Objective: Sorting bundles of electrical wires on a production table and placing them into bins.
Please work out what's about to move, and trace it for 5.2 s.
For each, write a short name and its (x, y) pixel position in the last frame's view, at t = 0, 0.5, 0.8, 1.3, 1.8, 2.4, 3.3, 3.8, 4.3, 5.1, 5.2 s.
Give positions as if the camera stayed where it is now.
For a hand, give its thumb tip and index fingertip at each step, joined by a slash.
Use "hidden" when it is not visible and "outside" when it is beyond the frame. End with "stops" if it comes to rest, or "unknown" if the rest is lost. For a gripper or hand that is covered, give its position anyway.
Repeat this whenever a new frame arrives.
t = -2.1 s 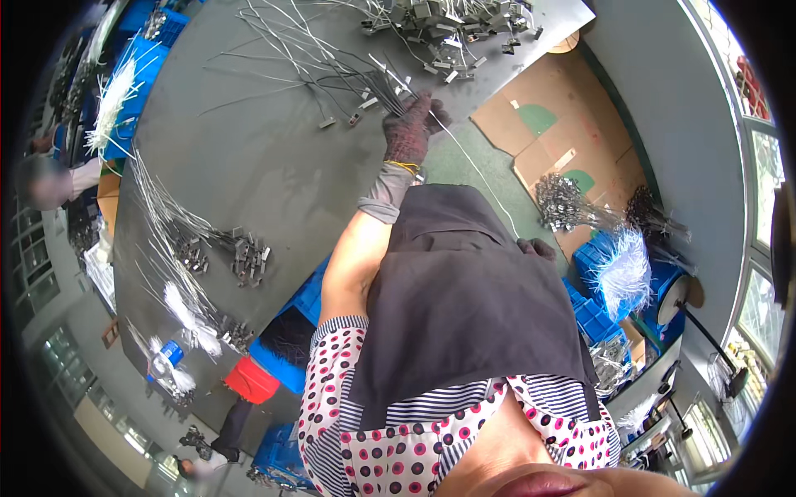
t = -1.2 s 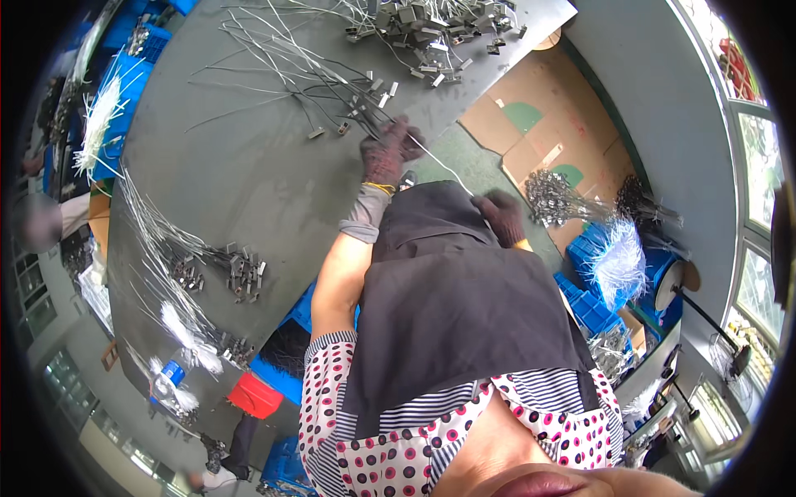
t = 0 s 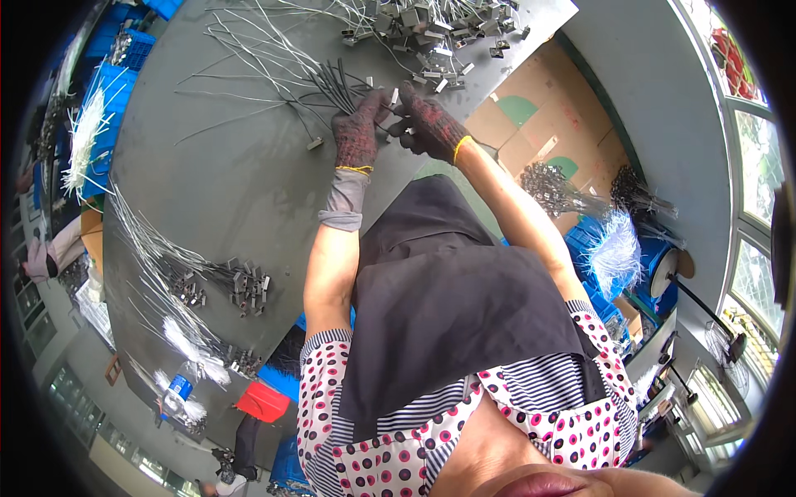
bunch of black sleeves: (341, 94) (362, 99) (392, 108) (387, 197) (406, 139) (449, 106) (377, 103) (400, 101) (351, 87) (444, 75) (435, 63)
white wire with metal clip: (317, 87) (295, 73) (307, 62) hidden hidden hidden hidden hidden hidden hidden hidden
white wire with metal clip: hidden hidden hidden hidden (465, 50) (475, 159) (452, 162) (361, 92) hidden hidden hidden
left hand: (378, 92)/(386, 96) (369, 112)/(363, 116) (386, 131)/(376, 128) (401, 218)/(407, 222) (420, 161)/(429, 157) (466, 123)/(474, 118) (408, 112)/(415, 110) (427, 117)/(430, 120) (382, 95)/(388, 95) (467, 99)/(469, 101) (457, 79)/(460, 82)
right hand: (405, 87)/(394, 113) (377, 108)/(387, 81) (375, 111)/(390, 113) (457, 61)/(463, 60) (493, 90)/(488, 84) (512, 270)/(515, 278) (509, 226)/(516, 233) (452, 110)/(446, 110) (445, 71)/(461, 64) (502, 199)/(495, 192) (503, 213)/(496, 210)

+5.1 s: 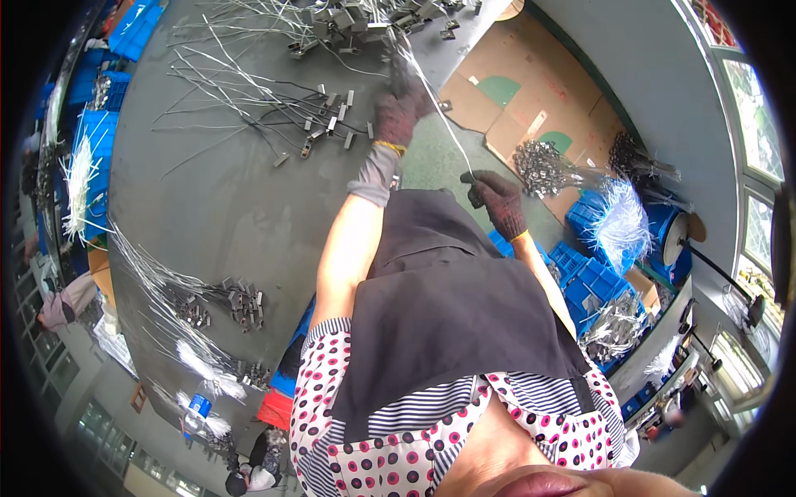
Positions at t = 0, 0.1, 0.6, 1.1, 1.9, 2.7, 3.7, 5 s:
bunch of black sleeves: (398, 68) (386, 58) (399, 99) (354, 99) (294, 116) (260, 156) (320, 107) (382, 62)
white wire with metal clip: (429, 93) (435, 98) (438, 126) (444, 156) (399, 144) (373, 152) (270, 88) hidden
left hand: (426, 89)/(429, 90) (411, 70)/(417, 72) (431, 117)/(434, 119) (384, 100)/(395, 93) (323, 109)/(328, 99) (274, 137)/(280, 131) (336, 107)/(342, 107) (422, 65)/(426, 62)
right hand: (478, 186)/(470, 179) (481, 201)/(474, 197) (509, 233)/(506, 231) (519, 266)/(518, 266) (479, 185)/(481, 187) (467, 177)/(469, 179) (350, 85)/(354, 98) (498, 216)/(493, 210)

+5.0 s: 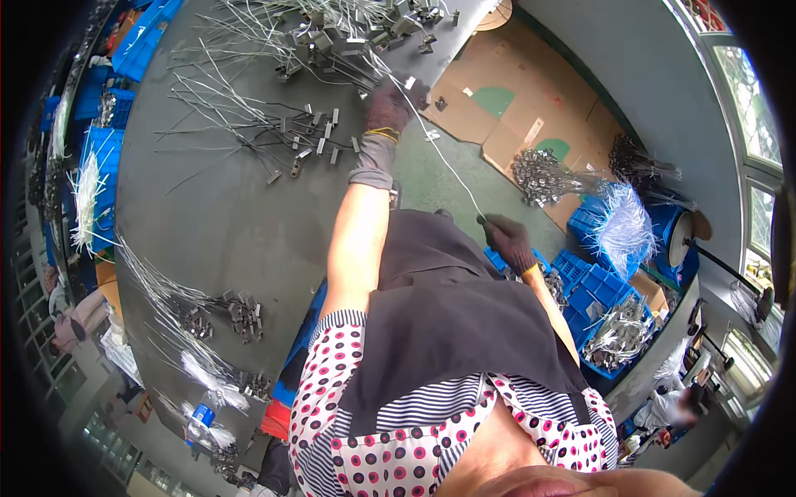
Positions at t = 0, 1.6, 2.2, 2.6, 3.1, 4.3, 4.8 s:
bunch of black sleeves: (372, 77) (373, 107) (409, 147) (356, 141) (326, 130) (241, 209) (338, 189)
white wire with metal clip: (423, 127) (452, 182) (414, 145) (390, 151) (374, 132) hidden hidden
few white wires with metal clips: hidden (404, 92) (404, 92) (404, 92) (404, 92) (399, 85) (354, 19)
left hand: (411, 78)/(415, 75) (400, 108)/(408, 108) (433, 160)/(441, 164) (398, 147)/(408, 144) (366, 128)/(379, 131) (261, 199)/(268, 186) (355, 197)/(370, 201)
right hand: (490, 224)/(485, 220) (516, 281)/(513, 281) (464, 214)/(457, 212) (455, 215)/(448, 217) (462, 203)/(461, 199) (425, 133)/(438, 136) (347, 48)/(359, 42)

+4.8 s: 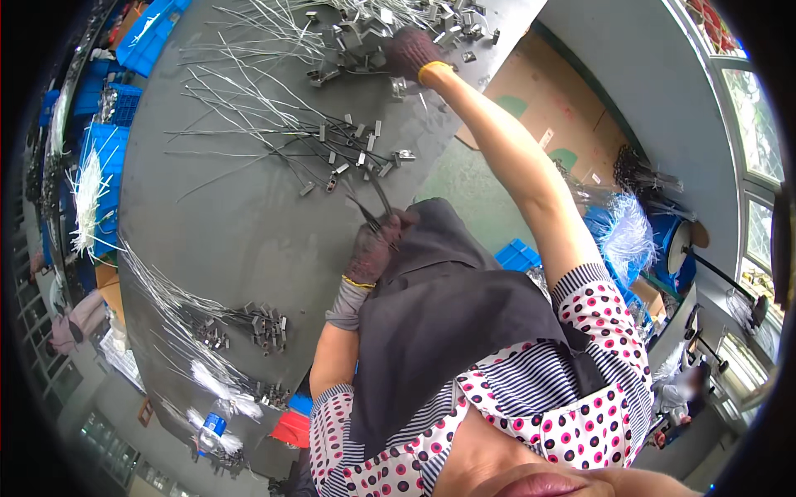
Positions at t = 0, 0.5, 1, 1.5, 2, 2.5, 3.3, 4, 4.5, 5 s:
bunch of black sleeves: (376, 209) (375, 224) (405, 125) (396, 127) (340, 140) (401, 163) (359, 140) (369, 111) (354, 148) (372, 159)
few white wires with metal clips: (388, 27) (401, 53) hidden hidden hidden hidden hidden hidden hidden hidden
white wire with metal clip: hidden hidden (423, 67) (451, 164) (439, 191) (338, 131) hidden hidden hidden hidden
white wire with metal clip: hidden hidden hidden hidden hidden hidden (418, 82) (448, 183) (429, 201) (395, 151)
left hand: (395, 218)/(407, 220) (409, 243)/(418, 240) (439, 156)/(441, 141) (424, 126)/(431, 119) (372, 133)/(381, 122) (423, 178)/(429, 173) (397, 138)/(401, 146) (399, 108)/(407, 106) (385, 145)/(391, 143) (399, 156)/(409, 149)
right hand: (379, 58)/(391, 52) (434, 79)/(433, 73) (463, 111)/(459, 104) (517, 276)/(518, 278) (519, 272)/(522, 278) (440, 162)/(432, 161) (460, 154)/(447, 139) (518, 285)/(516, 275) (513, 263)/(509, 257) (468, 221)/(460, 223)

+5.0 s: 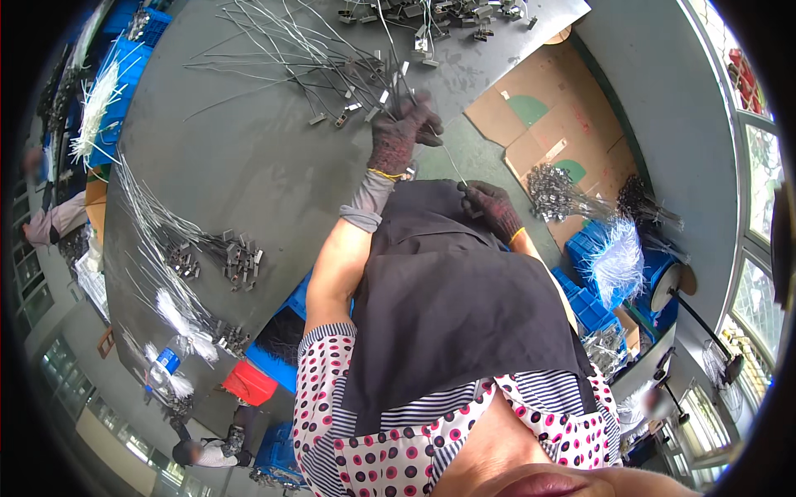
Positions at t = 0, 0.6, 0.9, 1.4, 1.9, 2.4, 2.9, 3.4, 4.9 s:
bunch of black sleeves: (389, 102) (371, 76) (371, 76) (335, 97) (414, 88) (426, 74) (354, 39) (418, 75) (423, 59)
white wire with metal clip: (413, 102) (290, 60) (296, 50) hidden hidden hidden hidden hidden hidden
white wire with metal clip: hidden hidden hidden (429, 20) (445, 31) (457, 130) (452, 140) (401, 54) hidden
left hand: (417, 103)/(427, 101) (388, 85)/(395, 92) (368, 107)/(356, 113) (355, 111)/(363, 106) (427, 113)/(435, 105) (440, 89)/(445, 85) (385, 48)/(389, 47) (431, 96)/(436, 92) (449, 80)/(453, 79)
right hand: (470, 189)/(462, 191) (389, 76)/(394, 71) (354, 95)/(365, 84) (427, 51)/(441, 44) (464, 84)/(465, 85) (499, 255)/(497, 264) (506, 261)/(506, 271) (474, 145)/(473, 142) (510, 257)/(509, 259)

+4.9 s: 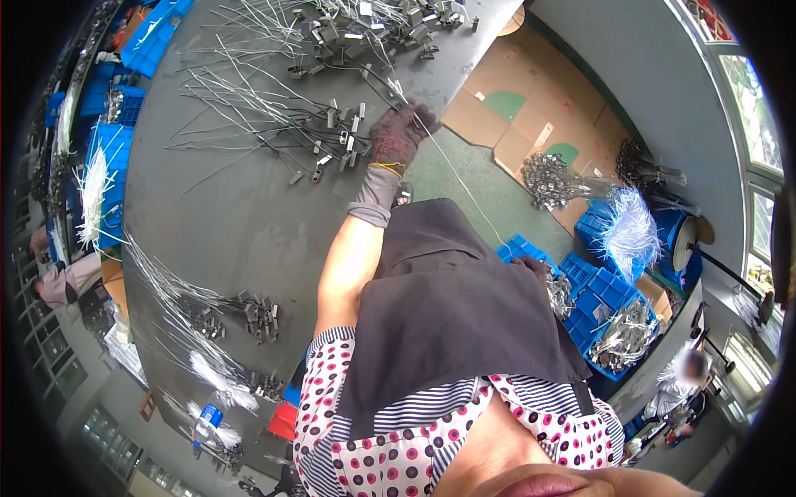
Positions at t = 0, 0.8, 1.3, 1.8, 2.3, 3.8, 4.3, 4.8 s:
bunch of black sleeves: (379, 92) (314, 102) (323, 108) (367, 102) (308, 131) (289, 98) (383, 94) (318, 92)
white wire with metal clip: (442, 152) (420, 153) (414, 162) (296, 75) (280, 122) hidden hidden hidden
white wire with metal clip: hidden hidden hidden hidden hidden (381, 41) (421, 118) (430, 160)
left hand: (409, 106)/(414, 104) (348, 103)/(352, 100) (354, 112)/(359, 110) (404, 124)/(397, 122) (331, 123)/(342, 119) (315, 105)/(325, 112) (408, 101)/(414, 98) (344, 90)/(352, 87)
right hand: (514, 260)/(514, 263) (512, 231)/(515, 240) (498, 226)/(501, 233) (392, 98)/(402, 98) (416, 136)/(411, 138) (406, 77)/(411, 70) (492, 227)/(489, 228) (516, 259)/(516, 261)

